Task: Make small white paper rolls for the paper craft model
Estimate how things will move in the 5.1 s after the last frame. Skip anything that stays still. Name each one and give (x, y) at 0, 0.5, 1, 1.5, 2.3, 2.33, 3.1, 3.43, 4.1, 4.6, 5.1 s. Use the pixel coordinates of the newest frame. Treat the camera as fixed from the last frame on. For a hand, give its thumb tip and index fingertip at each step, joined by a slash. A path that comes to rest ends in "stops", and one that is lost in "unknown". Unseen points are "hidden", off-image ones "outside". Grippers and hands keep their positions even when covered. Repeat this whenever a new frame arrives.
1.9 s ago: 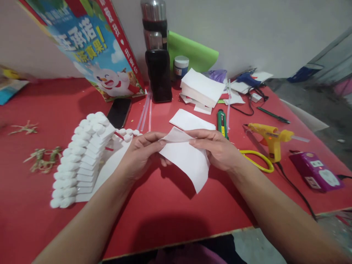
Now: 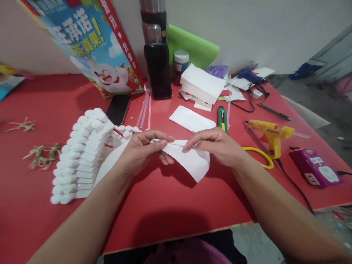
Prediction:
white tissue paper sheet: (190, 158) (187, 157) (192, 163) (192, 158) (203, 174) (202, 175) (185, 157) (180, 155) (196, 162) (179, 149) (177, 152)
left hand: (171, 142)/(171, 141) (172, 145)/(175, 141) (178, 150)/(177, 148) (173, 146)/(177, 143) (176, 158)/(177, 157) (178, 159)/(178, 159) (179, 153)/(175, 156) (179, 156)/(175, 152) (179, 152)/(179, 158) (184, 158)/(179, 146) (181, 151)/(174, 151)
right hand: (195, 148)/(186, 149) (194, 151)/(200, 147) (184, 146)/(182, 147) (185, 149)/(180, 144) (214, 119)/(211, 121) (207, 124)/(202, 127) (174, 161)/(174, 165) (174, 157)/(183, 167) (181, 157)/(183, 165) (185, 156)/(187, 161) (183, 156)/(182, 164)

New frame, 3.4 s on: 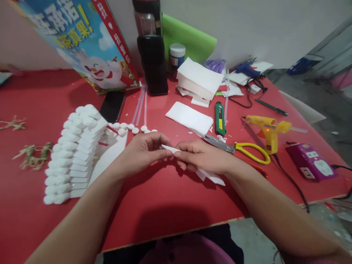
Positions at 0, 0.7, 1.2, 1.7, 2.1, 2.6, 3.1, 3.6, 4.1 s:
white tissue paper sheet: (176, 152) (192, 159) (175, 146) (174, 150) (188, 158) (176, 148) (201, 162) (200, 168) (187, 147)
left hand: (175, 153)/(171, 150) (175, 149)/(175, 155) (180, 155)/(175, 143) (177, 148)/(170, 148) (178, 150)/(173, 150) (177, 149)/(172, 152) (172, 153)/(175, 156) (176, 145)/(175, 151) (179, 142)/(172, 149)
right hand: (171, 154)/(179, 165) (176, 154)/(179, 162) (181, 153)/(184, 158) (179, 153)/(178, 161) (179, 152)/(180, 159) (179, 151)/(185, 160) (180, 151)/(179, 159) (180, 148)/(181, 154) (178, 144)/(181, 151)

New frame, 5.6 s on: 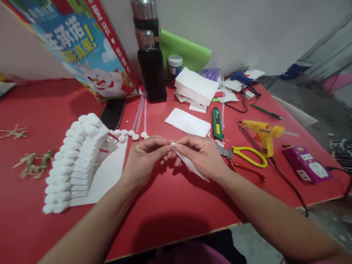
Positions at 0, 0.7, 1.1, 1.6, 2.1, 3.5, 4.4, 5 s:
white tissue paper sheet: (190, 164) (187, 173) (190, 169) (190, 169) (188, 170) (189, 173) (195, 171) (196, 173)
left hand: (175, 147)/(171, 147) (171, 150)/(174, 152) (175, 148)/(173, 148) (175, 149)/(175, 152) (173, 147)/(172, 147) (171, 147)/(178, 147) (176, 150)/(174, 152) (173, 149)/(179, 148)
right hand: (173, 146)/(173, 152) (175, 147)/(172, 156) (177, 147)/(173, 152) (176, 149)/(174, 157) (174, 144)/(171, 155) (171, 146)/(177, 149) (173, 151)/(177, 154) (175, 149)/(181, 151)

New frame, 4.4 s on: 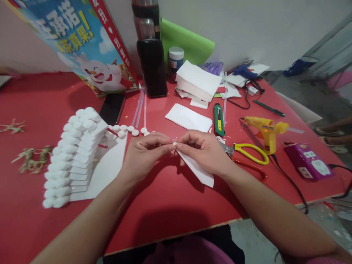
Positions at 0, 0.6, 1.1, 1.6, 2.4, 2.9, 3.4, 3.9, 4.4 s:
white tissue paper sheet: (195, 167) (196, 170) (195, 164) (194, 168) (194, 163) (190, 159) (188, 161) (191, 158) (185, 149)
left hand: (176, 146)/(175, 148) (173, 145)/(179, 144) (177, 144)/(178, 151) (178, 146)/(177, 148) (173, 142)/(172, 143) (173, 141)/(171, 141) (171, 145)/(179, 145) (177, 148)/(178, 146) (179, 148)/(177, 148)
right hand: (174, 146)/(178, 150) (175, 145)/(182, 147) (178, 146)/(178, 149) (178, 147)/(182, 150) (177, 138)/(173, 149) (171, 143)/(179, 146) (177, 142)/(180, 148) (179, 147)/(178, 152) (178, 146)/(181, 151)

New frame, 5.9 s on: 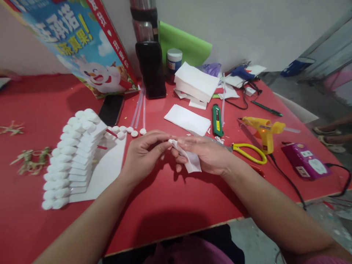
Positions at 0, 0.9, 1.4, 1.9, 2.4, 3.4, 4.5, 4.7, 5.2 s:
white tissue paper sheet: (188, 156) (177, 149) (185, 152) (188, 152) (174, 140) (174, 146) (175, 140) (175, 144) (173, 146)
left hand: (171, 142)/(174, 142) (179, 150)/(175, 142) (170, 140)/(175, 141) (173, 142)/(176, 141) (176, 142)/(176, 140) (176, 149)/(175, 149) (173, 146)/(181, 142) (172, 148)/(177, 148) (174, 147)/(177, 147)
right hand: (176, 142)/(174, 149) (179, 148)/(174, 156) (181, 125)/(174, 150) (175, 138)/(178, 149) (178, 141)/(180, 154) (179, 150)/(177, 155) (177, 146)/(173, 150) (175, 148)/(175, 153) (175, 150)/(173, 154)

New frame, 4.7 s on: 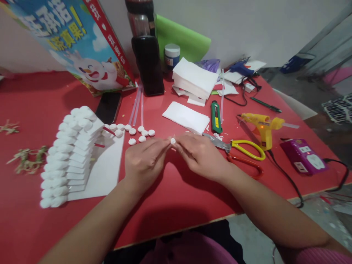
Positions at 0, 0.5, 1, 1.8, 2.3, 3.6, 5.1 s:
white tissue paper sheet: (173, 141) (172, 143) (173, 140) (179, 144) (173, 138) (173, 142) (180, 141)
left hand: (171, 145)/(175, 145) (172, 144)/(175, 144) (173, 142)/(180, 140) (171, 138)/(170, 138) (170, 139)/(167, 140) (178, 144)/(170, 143) (175, 140)/(177, 139)
right hand: (173, 145)/(173, 150) (173, 147)/(171, 151) (175, 142)/(174, 149) (176, 138)/(177, 145) (173, 141)/(174, 153) (177, 144)/(177, 153) (178, 128)/(175, 143)

